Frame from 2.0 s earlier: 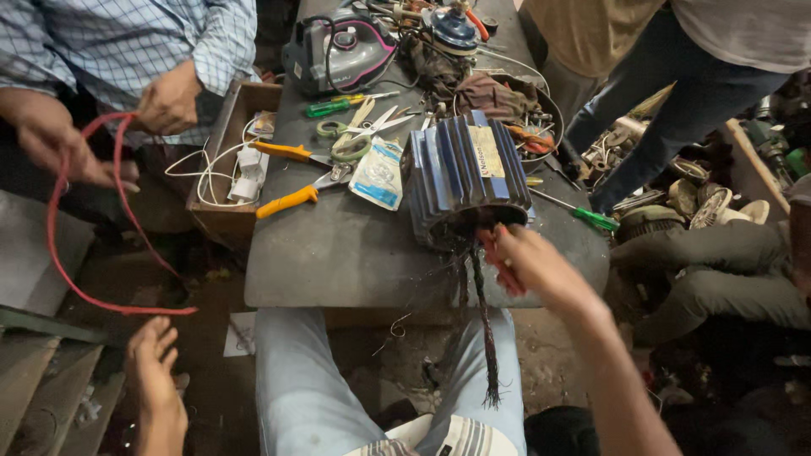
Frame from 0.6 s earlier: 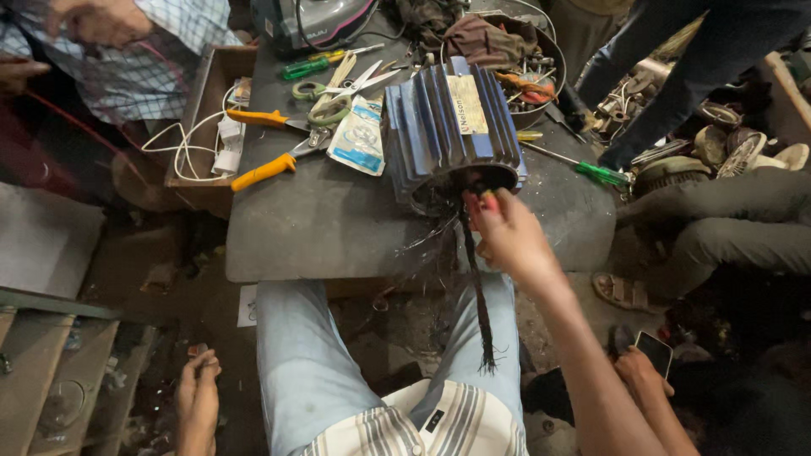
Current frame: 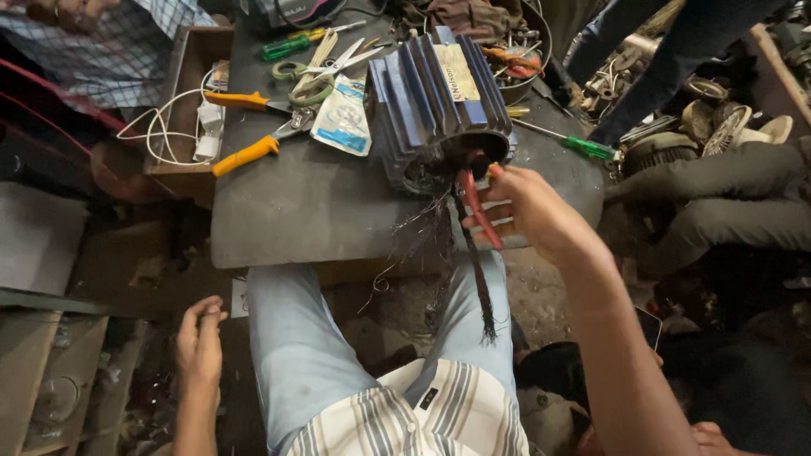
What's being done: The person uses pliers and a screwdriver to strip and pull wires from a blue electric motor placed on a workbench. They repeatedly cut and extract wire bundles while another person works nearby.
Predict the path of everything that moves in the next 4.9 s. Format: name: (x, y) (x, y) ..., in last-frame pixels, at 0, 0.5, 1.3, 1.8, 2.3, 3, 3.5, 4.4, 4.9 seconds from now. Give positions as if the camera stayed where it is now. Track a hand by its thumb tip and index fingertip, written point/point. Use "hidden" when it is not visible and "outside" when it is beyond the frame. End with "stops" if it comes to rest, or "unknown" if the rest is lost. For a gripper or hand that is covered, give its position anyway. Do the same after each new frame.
red-handled pliers: (476, 184) (470, 185) (452, 179) (451, 191) (479, 207) (472, 188) (445, 200) (521, 195) (519, 192)
blue finned electric motor: (440, 111) (440, 111) (440, 111) (440, 111) (445, 125) (442, 130) (431, 125) (439, 130) (439, 130)
dark copper wire bundle: (471, 253) (471, 253) (471, 253) (453, 248) (460, 244) (458, 250) (412, 249) (426, 245) (426, 245)
left hand: (212, 307)/(217, 300) (216, 356)/(223, 350) (250, 408)/(246, 410) (243, 271)/(243, 263) (422, 163)/(417, 117) (423, 169)/(417, 121) (391, 147)/(398, 100) (306, 243)/(312, 228) (200, 314)/(148, 318)
right hand: (490, 171)/(473, 185) (499, 183)/(475, 180) (482, 184)/(463, 176) (463, 217)/(467, 195) (497, 223)/(489, 219) (478, 207)/(471, 184) (462, 230)/(465, 207) (515, 217)/(531, 202) unknown

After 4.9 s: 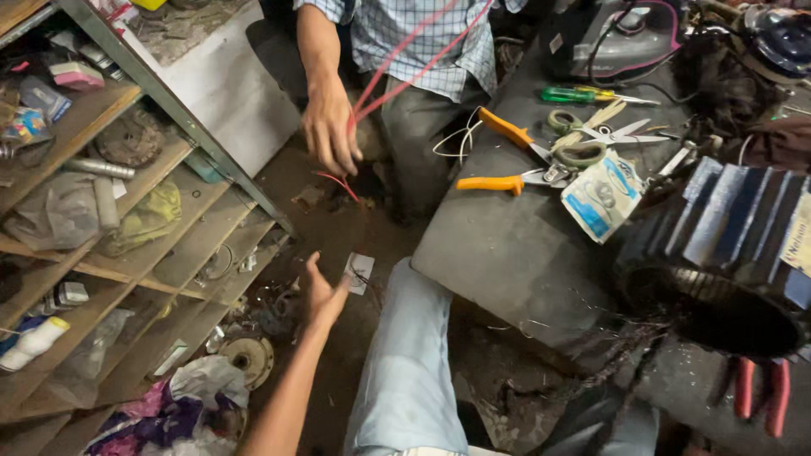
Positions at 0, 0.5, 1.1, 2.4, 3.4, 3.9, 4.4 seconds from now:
red electrical cable: (357, 117) (330, 189) (423, 334) outside outside (604, 452) hidden
left hand: (350, 270)/(314, 248) (366, 234)/(371, 233) (431, 357)/(442, 368) (419, 271)/(422, 268) (498, 351)/(497, 338) stops

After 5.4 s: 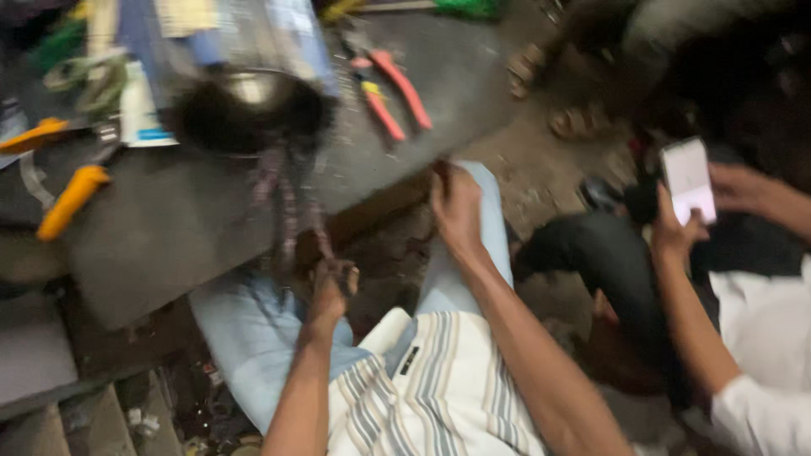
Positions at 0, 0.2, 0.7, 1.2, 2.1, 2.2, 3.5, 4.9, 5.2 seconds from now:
red-handled pliers: (379, 81) (379, 81) (379, 81) (379, 81) (409, 220) (336, 213) (307, 134) (351, 240) (348, 282)
blue finned electric motor: (247, 70) (247, 70) (247, 70) (247, 70) (247, 70) (247, 70) (247, 70) (239, 64) (233, 61)
red electrical cable: hidden (419, 249) (429, 227) stops
left hand: (353, 272)/(350, 266) (357, 270)/(354, 265) (312, 335)/(322, 319) (92, 186)/(120, 179) (139, 187)/(147, 183) (141, 188)/(150, 184) (193, 194)/(162, 143) (169, 155)/(157, 110) (107, 207)/(139, 190)
right hand: (438, 179)/(439, 170) (451, 182)/(463, 174) (448, 153)/(456, 143) (392, 75)/(402, 52) (431, 283)/(423, 222) (373, 261)/(362, 199) (330, 151)/(318, 131) (388, 297)/(385, 287) (389, 332)/(373, 302)

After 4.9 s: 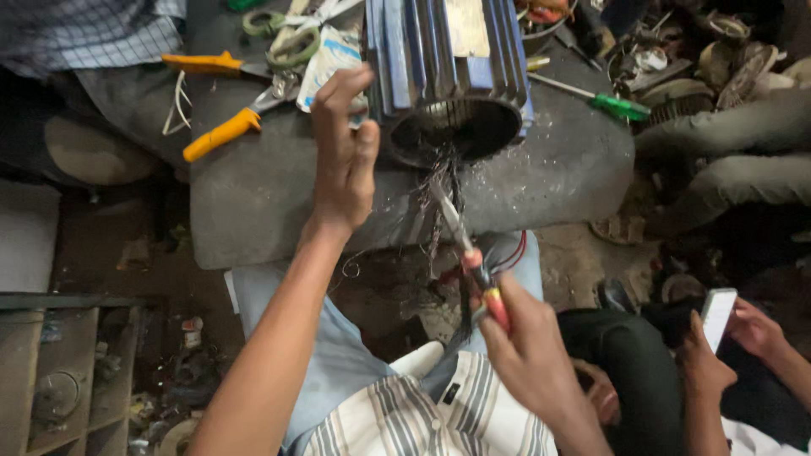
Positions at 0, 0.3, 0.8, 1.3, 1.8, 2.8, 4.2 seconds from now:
red-handled pliers: (471, 257) (456, 295) (398, 308) (495, 239) (470, 161) (483, 309) (502, 275)
left hand: (365, 129)/(363, 83) (293, 157)/(315, 149) (307, 175)/(324, 192) (312, 120)/(310, 122) (313, 127)/(311, 136) (445, 160)/(426, 127) (417, 249)/(428, 215)
right hand: (488, 320)/(487, 310) (479, 353)/(472, 320) (431, 356)/(403, 313) (511, 293)/(494, 232) (499, 153)/(466, 151) (525, 364)/(473, 314) (530, 313)/(497, 269)

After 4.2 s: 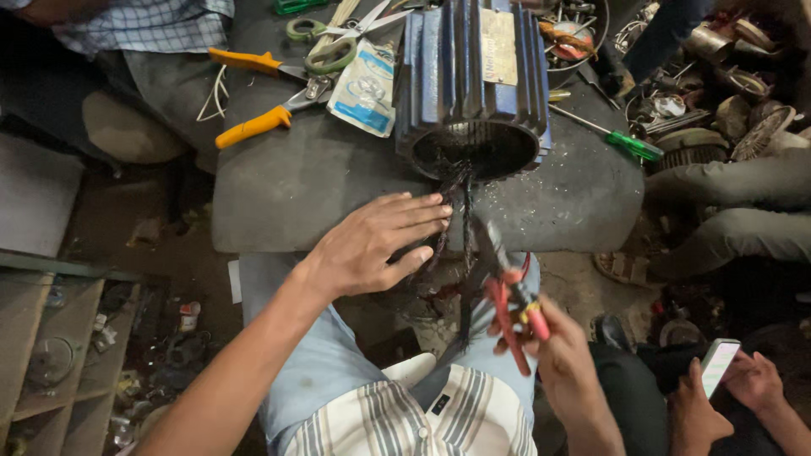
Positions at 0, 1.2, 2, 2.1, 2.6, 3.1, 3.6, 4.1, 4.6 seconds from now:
red-handled pliers: (508, 291) (456, 181) (490, 296) (479, 312) (481, 317) (486, 316) (494, 303) (541, 248) (541, 188)
dark copper wire bundle: (456, 241) (448, 243) (452, 235) (459, 229) (452, 226) (442, 227) (441, 224) (444, 240) hidden
left hand: (428, 255)/(443, 223) (422, 258)/(437, 221) (445, 210)/(447, 188) (448, 212)/(448, 194) (430, 212)/(427, 192) (418, 218)/(415, 209) (383, 237)/(387, 227) (373, 234)/(381, 221) (491, 202)/(499, 156)
right hand: (532, 331)/(504, 285) (498, 203)/(477, 187) (507, 353)/(485, 324) (498, 367)/(474, 330) (504, 374)/(493, 361) (507, 369)/(483, 328) (512, 359)/(495, 320) (553, 291)/(550, 280) (534, 207)/(547, 193)

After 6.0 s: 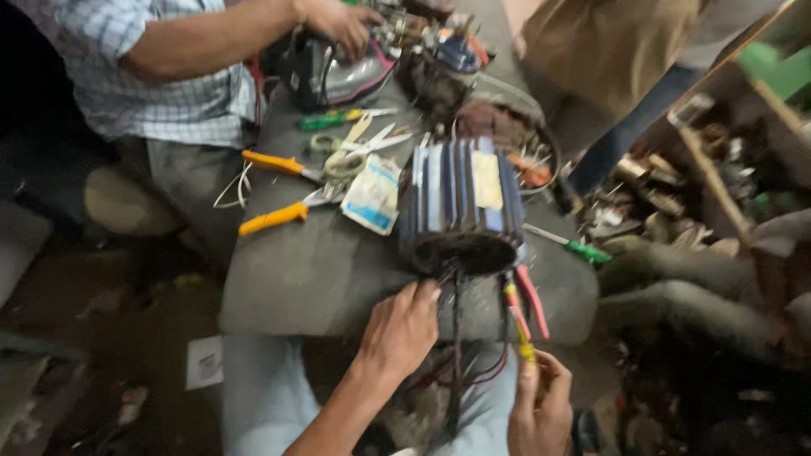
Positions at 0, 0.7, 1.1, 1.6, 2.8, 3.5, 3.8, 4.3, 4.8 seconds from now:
small yellow screwdriver: (525, 345) (472, 290) (471, 285) (471, 288) (474, 291) (471, 291) (469, 291) (492, 354) (512, 380)
dark copper wire bundle: (451, 317) (447, 332) (445, 332) (446, 329) (448, 330) (442, 338) (444, 342) (449, 352) (438, 342)
left hand: (432, 299)/(431, 294) (432, 316)/(430, 293) (432, 315)/(430, 290) (434, 314)/(433, 289) (437, 317)/(434, 291) (433, 320)/(434, 289) (435, 325)/(436, 292) (473, 263)/(459, 258) (440, 332)/(445, 316)
right hand: (530, 363)/(538, 353) (479, 293)/(488, 289) (483, 285)/(487, 295) (482, 290)/(479, 298) (477, 297)/(477, 300) (470, 258)/(467, 265) (471, 295)/(473, 293) (488, 360)/(492, 358) (503, 386)/(503, 384)

